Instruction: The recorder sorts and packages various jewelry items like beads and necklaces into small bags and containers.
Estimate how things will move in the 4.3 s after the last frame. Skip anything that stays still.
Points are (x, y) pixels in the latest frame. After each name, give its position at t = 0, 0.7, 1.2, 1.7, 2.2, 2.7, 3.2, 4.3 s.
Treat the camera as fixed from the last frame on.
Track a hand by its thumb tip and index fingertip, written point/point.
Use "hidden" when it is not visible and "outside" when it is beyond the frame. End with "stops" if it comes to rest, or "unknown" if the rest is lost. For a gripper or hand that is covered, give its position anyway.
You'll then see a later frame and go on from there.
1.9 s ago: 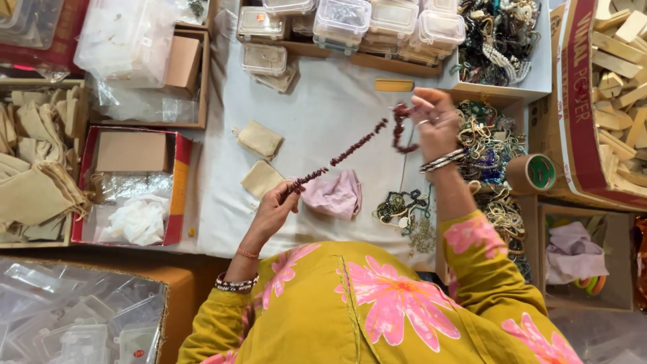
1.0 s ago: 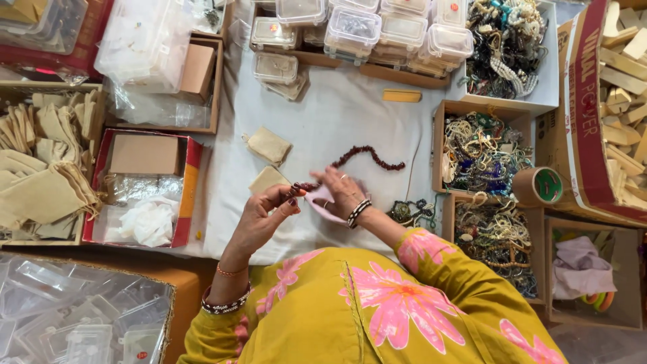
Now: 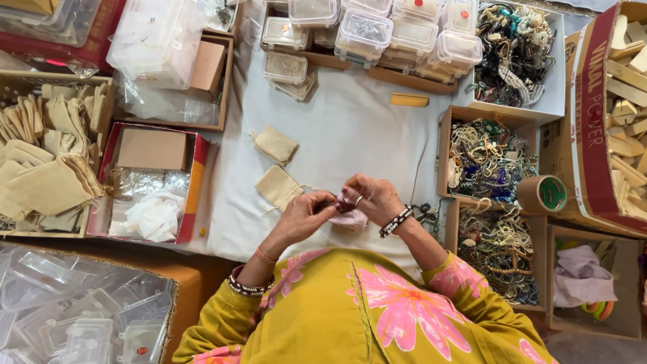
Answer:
dark red bead necklace: (342, 206) (350, 140) (334, 169) (332, 187) (350, 172) (344, 183) (358, 168) (360, 173)
lilac wiping cloth: (350, 218) (342, 203) (347, 180) (335, 168) (312, 185) (363, 140) (321, 180) (332, 173)
left hand: (335, 208)/(334, 206) (340, 173)/(336, 169) (315, 226)/(308, 224) stops
right hand: (346, 192)/(346, 194) (351, 221)/(348, 207) (358, 182)/(355, 170) (345, 179)/(339, 161) (318, 215)/(313, 199) (381, 155)/(368, 146) (337, 201)/(327, 188) (339, 203)/(322, 197)

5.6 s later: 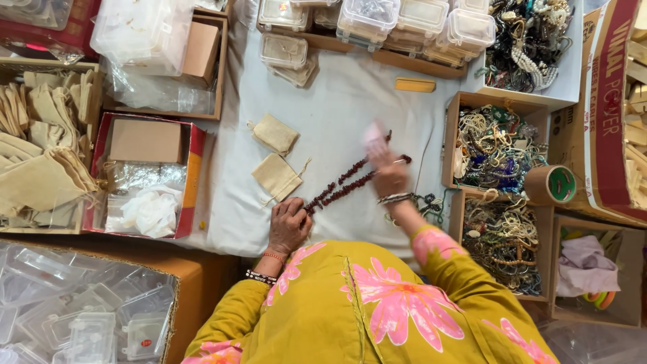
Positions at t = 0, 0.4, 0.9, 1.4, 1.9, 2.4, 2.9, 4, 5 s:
dark red bead necklace: (350, 181) (348, 184) (365, 173) (353, 184) (352, 184) (355, 180) (392, 127) (346, 176) (354, 172)
lilac wiping cloth: (376, 141) (358, 148) (329, 174) (401, 144) (367, 150) (380, 181) (371, 191) (355, 137) (366, 127)
left hand: (308, 217)/(304, 215) (308, 218)/(304, 215) (310, 215)/(305, 214) (310, 217)/(305, 216) (309, 216)/(303, 216) (313, 183)/(308, 194) (391, 133)/(385, 139) (320, 224)/(317, 220) (319, 224)/(316, 219)
right hand: (384, 162)/(369, 146) (378, 170)/(358, 159) (344, 206)/(325, 198) (403, 161)/(402, 150) (387, 169)/(371, 160) (389, 190)/(387, 185) (374, 203)/(371, 195) (359, 161)/(350, 144) (387, 149)/(373, 132)

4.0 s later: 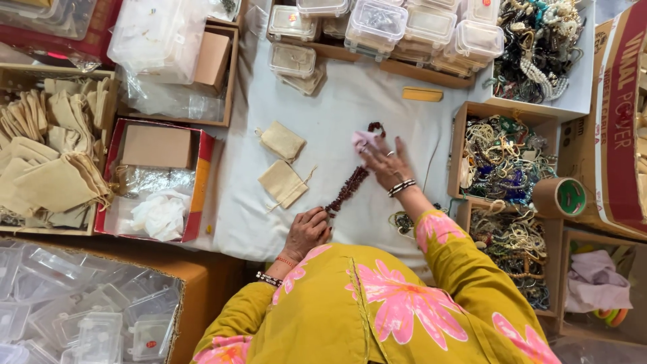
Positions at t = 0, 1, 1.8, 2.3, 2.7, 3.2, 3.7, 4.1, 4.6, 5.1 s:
dark red bead necklace: (354, 181) (362, 177) (367, 180) (366, 182) (379, 173) (370, 184) (370, 186) (372, 187) (383, 180) (343, 207)
lilac wiping cloth: (363, 143) (375, 132) (383, 132) (386, 137) (346, 173) (399, 131) (375, 152) (417, 170) (430, 213) (430, 213)
left hand: (328, 229)/(324, 225) (327, 229)/(324, 224) (326, 227)/(323, 225) (326, 227)/(322, 225) (327, 226)/(324, 224) (327, 226)/(323, 224) (328, 226)/(324, 225) (329, 226)/(325, 224) (357, 213)/(355, 213) (330, 198)/(343, 208)
right hand: (367, 166)/(358, 149) (394, 154)/(380, 137) (397, 152)/(388, 137) (407, 155)/(386, 144) (359, 204)/(339, 191) (411, 152)/(401, 140) (403, 175)/(378, 162) (436, 179)/(430, 173) (359, 213)/(355, 193) (357, 200)/(350, 207)

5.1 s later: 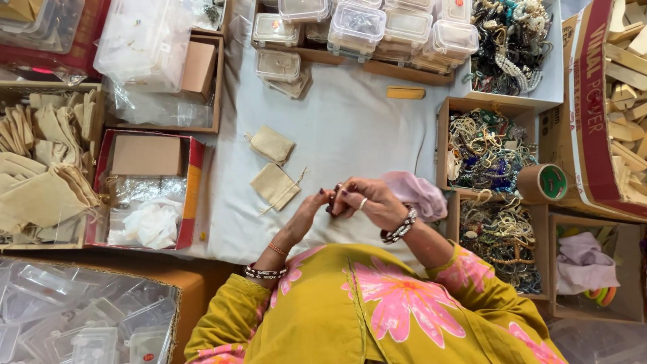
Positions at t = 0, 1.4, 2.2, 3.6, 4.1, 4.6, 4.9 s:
dark red bead necklace: (335, 201) (355, 173) stops
left hand: (322, 193)/(336, 204) (313, 215)/(317, 192) (306, 207)/(308, 194) (311, 191)/(318, 184) (327, 194)/(332, 188) stops
right hand: (348, 193)/(341, 200) (398, 164)/(401, 156) (346, 197)/(348, 192) (347, 189)/(345, 182) (347, 190)/(340, 183) (346, 193)/(339, 188) (345, 199)/(339, 192)

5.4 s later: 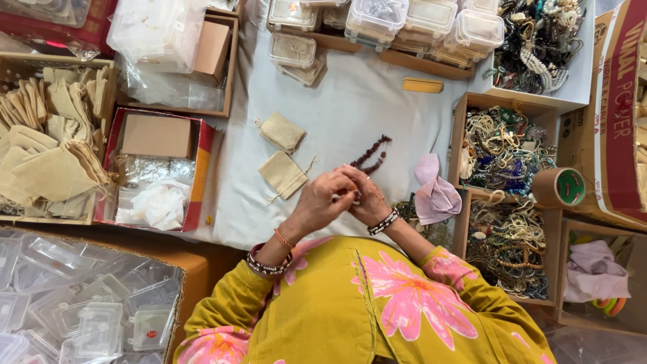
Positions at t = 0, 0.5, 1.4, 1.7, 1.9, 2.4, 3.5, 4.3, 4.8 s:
dark red bead necklace: (366, 162) (351, 187) (343, 208) (348, 199) (347, 201) (347, 207) (343, 206) (342, 168) (356, 161)
lilac wiping cloth: (435, 192) (435, 192) (435, 192) (435, 192) (435, 192) (435, 192) (435, 192) (435, 192) (415, 179)
left hand: (351, 193)/(350, 189) (342, 180)/(339, 179) (343, 196)/(342, 191) (335, 177)/(335, 178) (336, 174)/(338, 177) (339, 174)/(340, 179) (343, 182)/(337, 186) (296, 162)/(295, 170) (307, 191)/(302, 194)
right hand: (338, 203)/(341, 171) (346, 195)/(349, 193) (352, 207)/(338, 198) (363, 183)/(348, 186) (358, 188)/(345, 185) (347, 191)/(342, 183) (343, 196)/(339, 188) (383, 169)/(381, 161) (405, 190)/(408, 169)

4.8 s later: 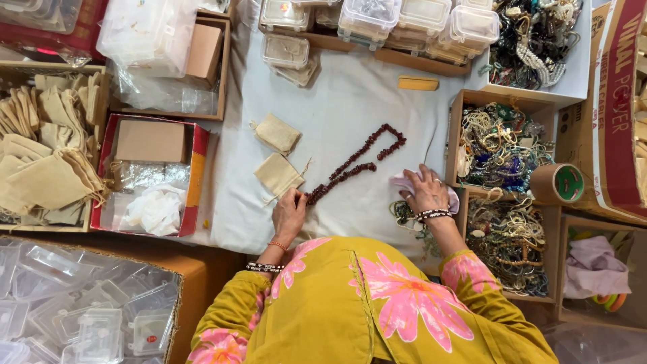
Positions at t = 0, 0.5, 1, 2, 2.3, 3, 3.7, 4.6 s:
dark red bead necklace: (354, 165) (362, 159) (357, 165) (357, 167) (357, 165) (363, 164) (369, 160) (368, 160)
lilac wiping cloth: (409, 188) (328, 180) (390, 150) (374, 160) (380, 170) (359, 174) (322, 177) (314, 174)
left hand: (305, 195)/(300, 198) (304, 200)/(300, 200) (304, 197)/(298, 198) (305, 196)/(301, 200) (305, 196)/(301, 199) (307, 197)/(303, 201) (318, 198)/(315, 183) (316, 195)/(313, 189)
right hand: (404, 193)/(406, 172) (337, 187)/(323, 172) (392, 157)/(385, 139) (376, 169)/(373, 161) (375, 179)/(361, 163) (374, 178)/(354, 165) (337, 191)/(323, 176) (346, 184)/(330, 174)

